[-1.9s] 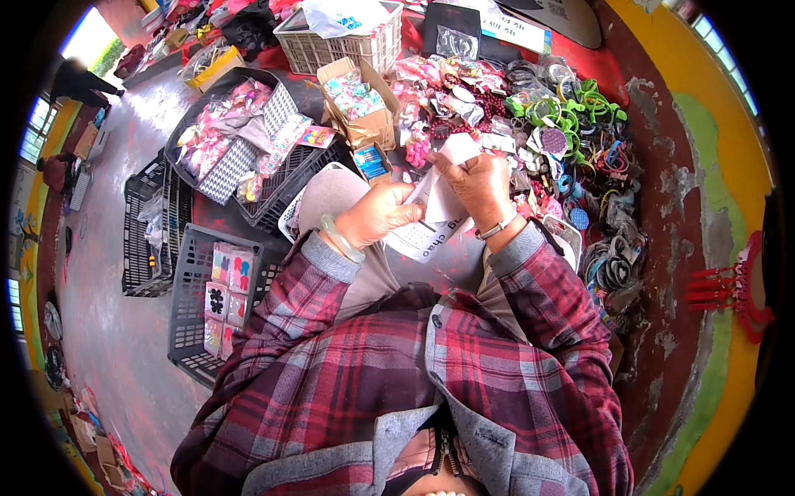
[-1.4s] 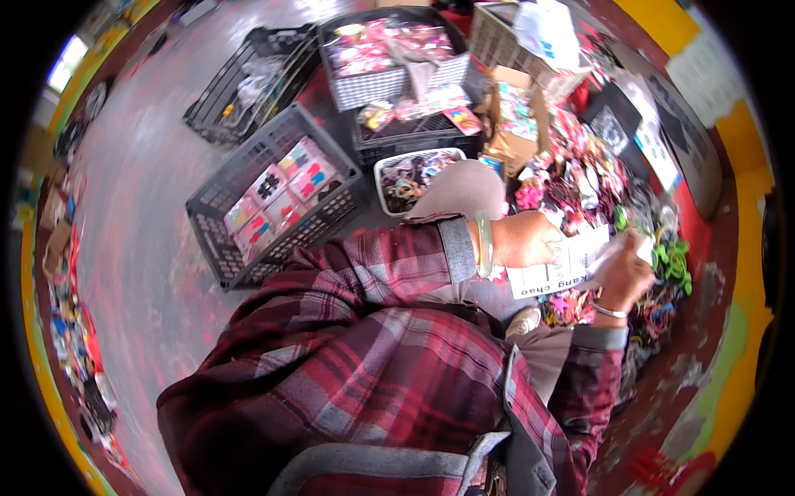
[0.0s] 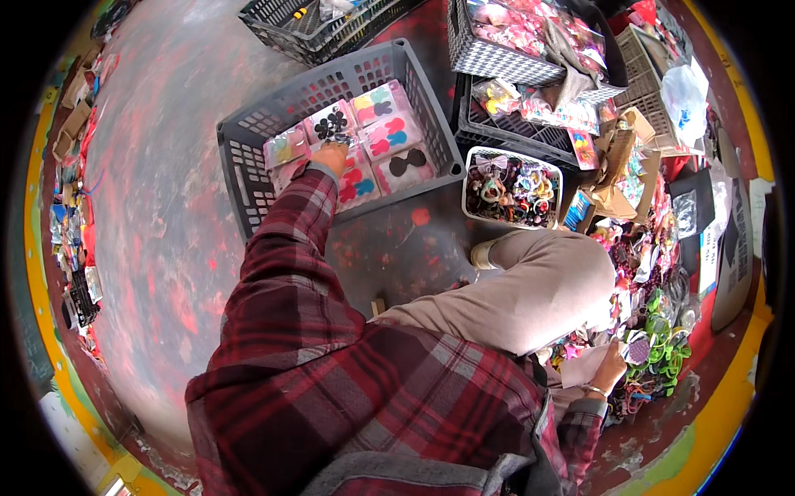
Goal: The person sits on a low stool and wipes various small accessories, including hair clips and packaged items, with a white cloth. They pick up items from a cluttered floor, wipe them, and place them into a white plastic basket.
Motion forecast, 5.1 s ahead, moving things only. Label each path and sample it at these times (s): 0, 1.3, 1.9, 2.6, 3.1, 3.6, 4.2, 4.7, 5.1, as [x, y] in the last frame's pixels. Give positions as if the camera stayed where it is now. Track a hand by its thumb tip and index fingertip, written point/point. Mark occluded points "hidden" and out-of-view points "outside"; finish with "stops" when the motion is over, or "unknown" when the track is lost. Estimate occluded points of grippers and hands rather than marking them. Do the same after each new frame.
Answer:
white wiping cloth: [581, 368] [565, 361] [572, 485] [470, 489] hidden hidden hidden hidden hidden
grey cloth: [568, 67] [568, 67] [552, 45] [674, 311] [614, 399] [592, 416] [575, 397] [591, 400] [623, 421]
left hand: [338, 158]/[340, 151] [463, 95]/[451, 99] [553, 46]/[555, 42] [688, 303]/[691, 299] [616, 383]/[616, 379] [595, 411]/[598, 406] outside outside outside
right hand: [614, 343]/[611, 348] [590, 341]/[585, 349] outside outside [502, 484]/[498, 480] [584, 397]/[590, 386] [576, 392]/[587, 383] [589, 401]/[597, 394] [619, 423]/[631, 414]

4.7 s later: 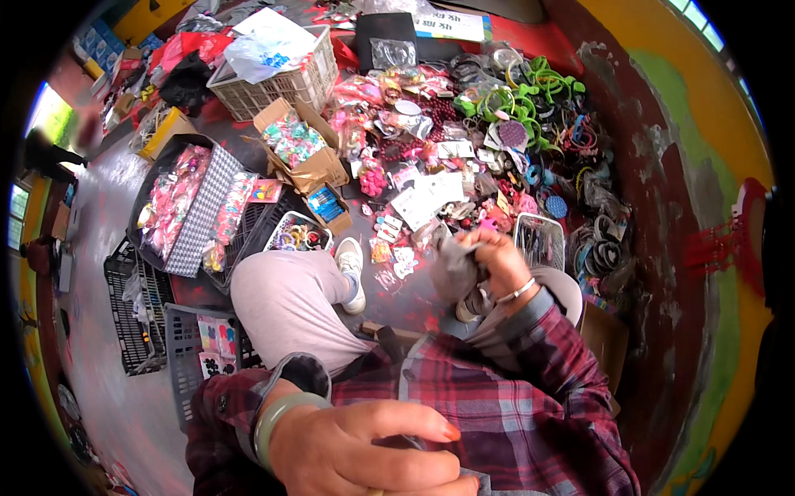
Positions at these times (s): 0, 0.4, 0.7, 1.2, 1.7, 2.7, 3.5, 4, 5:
grey cloth: [452, 265] [530, 201] [494, 205] [484, 229] [478, 240] [421, 164] [410, 150] [427, 201] [422, 208]
clear shiny packet of hair pins: hidden hidden hidden hidden hidden hidden [459, 123] [527, 164] [545, 257]
left hand: outside [430, 475]/[415, 467] [390, 442]/[409, 423] [499, 374]/[426, 400] outside/[392, 478] [408, 206]/[416, 189] [395, 194]/[405, 177] [400, 213]/[414, 200] [396, 218]/[406, 207]
right hand: [480, 254]/[470, 243] [547, 199]/[535, 179] [520, 207]/[509, 191] [502, 224]/[490, 212] [494, 223]/[482, 213] [449, 162]/[447, 158] [458, 132]/[461, 128] [539, 164]/[543, 151] [543, 271]/[542, 272]

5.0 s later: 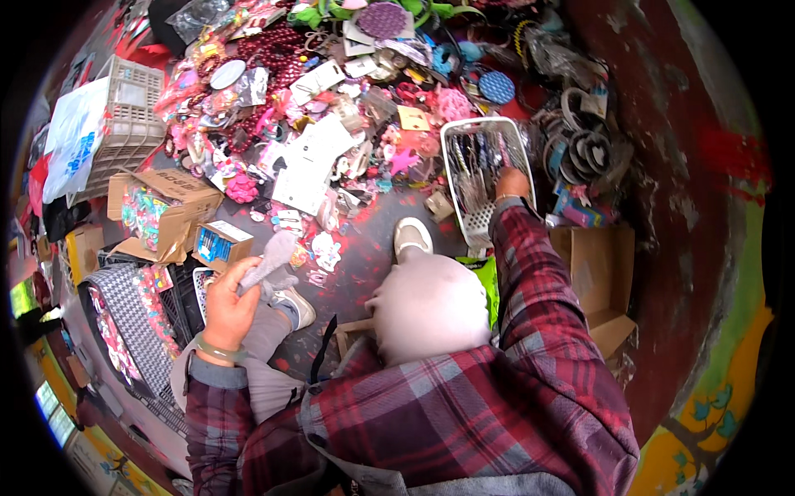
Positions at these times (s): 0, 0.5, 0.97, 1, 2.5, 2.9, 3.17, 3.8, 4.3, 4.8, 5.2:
grey cloth: [272, 258] [272, 263] [266, 274] [262, 274] [286, 263] [286, 264] [282, 270] [262, 268] [252, 257] [257, 268] [259, 278]
small clear packet of hair pins: [371, 109] [371, 109] [343, 111] [342, 112] [504, 171] [497, 168] hidden hidden hidden hidden hidden
round purple dotted compact mirror: [381, 21] [381, 21] [381, 21] [381, 21] [381, 21] [381, 21] [381, 21] [381, 21] [401, 38] hidden hidden
white accessory card packet: [317, 82] [317, 82] [317, 82] [317, 82] [317, 82] [317, 82] [317, 82] [317, 82] [317, 82] [302, 114] [276, 173]
left hand: [252, 289]/[256, 264] [259, 294]/[260, 266] [253, 308]/[253, 280] [252, 308]/[251, 280] [267, 296]/[271, 268] [270, 298]/[272, 269] [266, 310]/[267, 281] [257, 317]/[256, 281] [246, 307]/[245, 270] [254, 317]/[252, 280] [257, 326]/[254, 291]
right hand: [505, 174]/[504, 175] [497, 173]/[500, 173] [374, 133]/[367, 125] [375, 132]/[370, 122] [512, 185]/[514, 185] [503, 182]/[503, 182] [491, 163]/[497, 167] [332, 93]/[331, 68] [389, 62]/[390, 42] [324, 129]/[323, 124] [304, 118]/[313, 105]

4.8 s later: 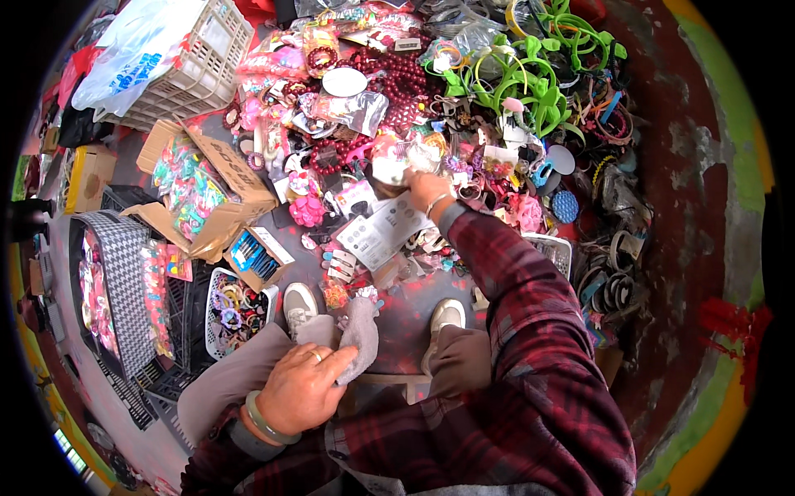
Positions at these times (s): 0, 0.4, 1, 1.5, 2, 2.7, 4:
grey cloth: [359, 337] [356, 347] [360, 349] [358, 345] [364, 351] [406, 361] [397, 352]
small packet of dark hair pins: hidden hidden hidden [418, 158] [438, 173] [576, 233] hidden
white accessory card packet: [400, 162] [360, 215] stops
left hand: [339, 384]/[353, 350] [337, 391]/[350, 360] [341, 393]/[355, 362] [342, 393]/[356, 360] [349, 394]/[362, 364] [380, 385]/[399, 363] [371, 385]/[389, 359]
right hand: [411, 185]/[410, 179] [401, 168]/[411, 157] [425, 191]/[424, 181] [425, 171]/[428, 163] [440, 170]/[446, 174] [589, 229]/[586, 230] [482, 231]/[499, 204]

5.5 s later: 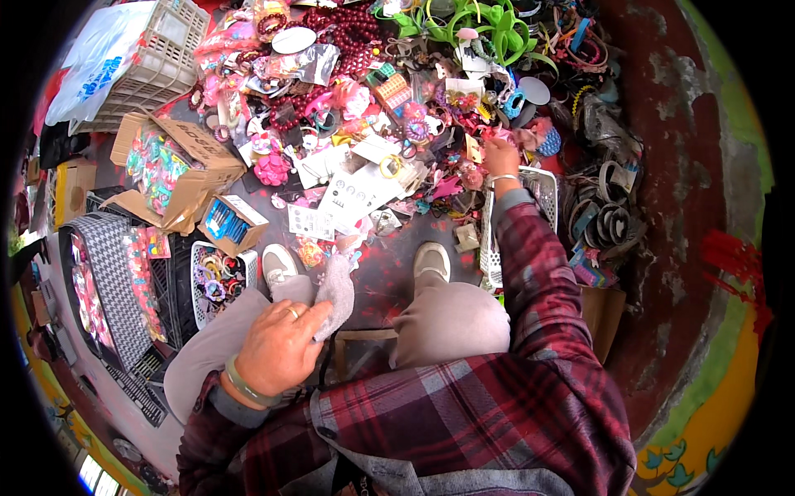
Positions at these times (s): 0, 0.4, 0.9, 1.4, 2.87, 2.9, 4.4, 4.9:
grey cloth: [335, 294] [336, 287] [335, 291] [333, 295] [321, 276] [321, 273] hidden [327, 273]
card of black hair pins: hidden hidden hidden hidden hidden hidden [468, 105] [488, 104]
left hand: [313, 339]/[327, 307] [315, 336]/[329, 302] [313, 339]/[326, 305] [313, 340]/[326, 306] [310, 326]/[318, 292] [309, 325]/[318, 291] unknown
right hand: [485, 141]/[485, 135] [454, 158]/[450, 145] [459, 184]/[456, 180] [468, 180]/[466, 165] [421, 105]/[417, 86] [424, 105]/[419, 86] [482, 109]/[483, 104] [474, 115]/[481, 114]

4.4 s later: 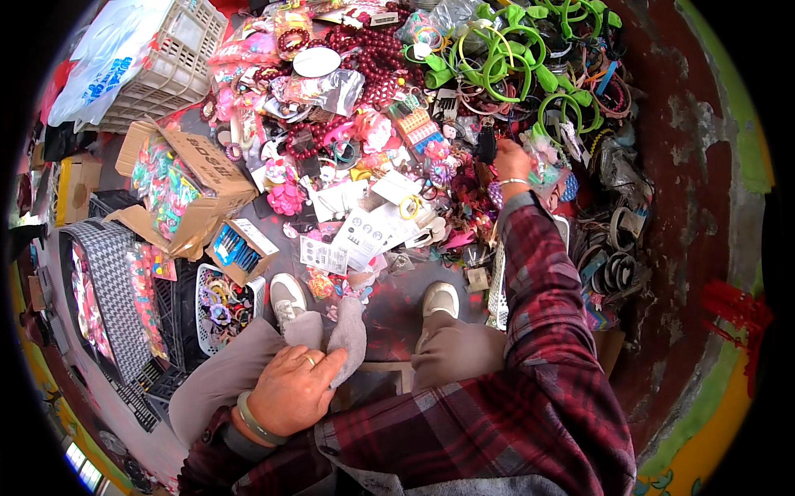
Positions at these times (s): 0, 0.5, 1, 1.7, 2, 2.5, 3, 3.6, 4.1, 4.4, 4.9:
grey cloth: hidden [348, 328] [366, 356] [377, 354] [379, 354] [378, 352] [376, 351] [367, 351] stops
card of black hair pins: [487, 143] [506, 142] [563, 182] [550, 271] [542, 271] [533, 265] hidden hidden hidden hidden hidden
round purple dotted compact mirror: [496, 192] [496, 192] [496, 192] [496, 192] [496, 192] [496, 192] [494, 188] hidden hidden hidden [465, 197]
magenta flower hair clip: hidden hidden hidden hidden hidden hidden hidden [490, 171] [507, 176] [484, 194] [450, 222]
right hand: [501, 148]/[502, 142] [492, 151]/[498, 151] [562, 199]/[563, 195] [550, 281]/[552, 279] [544, 283]/[547, 280] [538, 272]/[539, 273] [499, 201]/[509, 195] [493, 186]/[490, 186] [508, 190]/[508, 190] [491, 209]/[486, 204] [471, 194]/[465, 183]

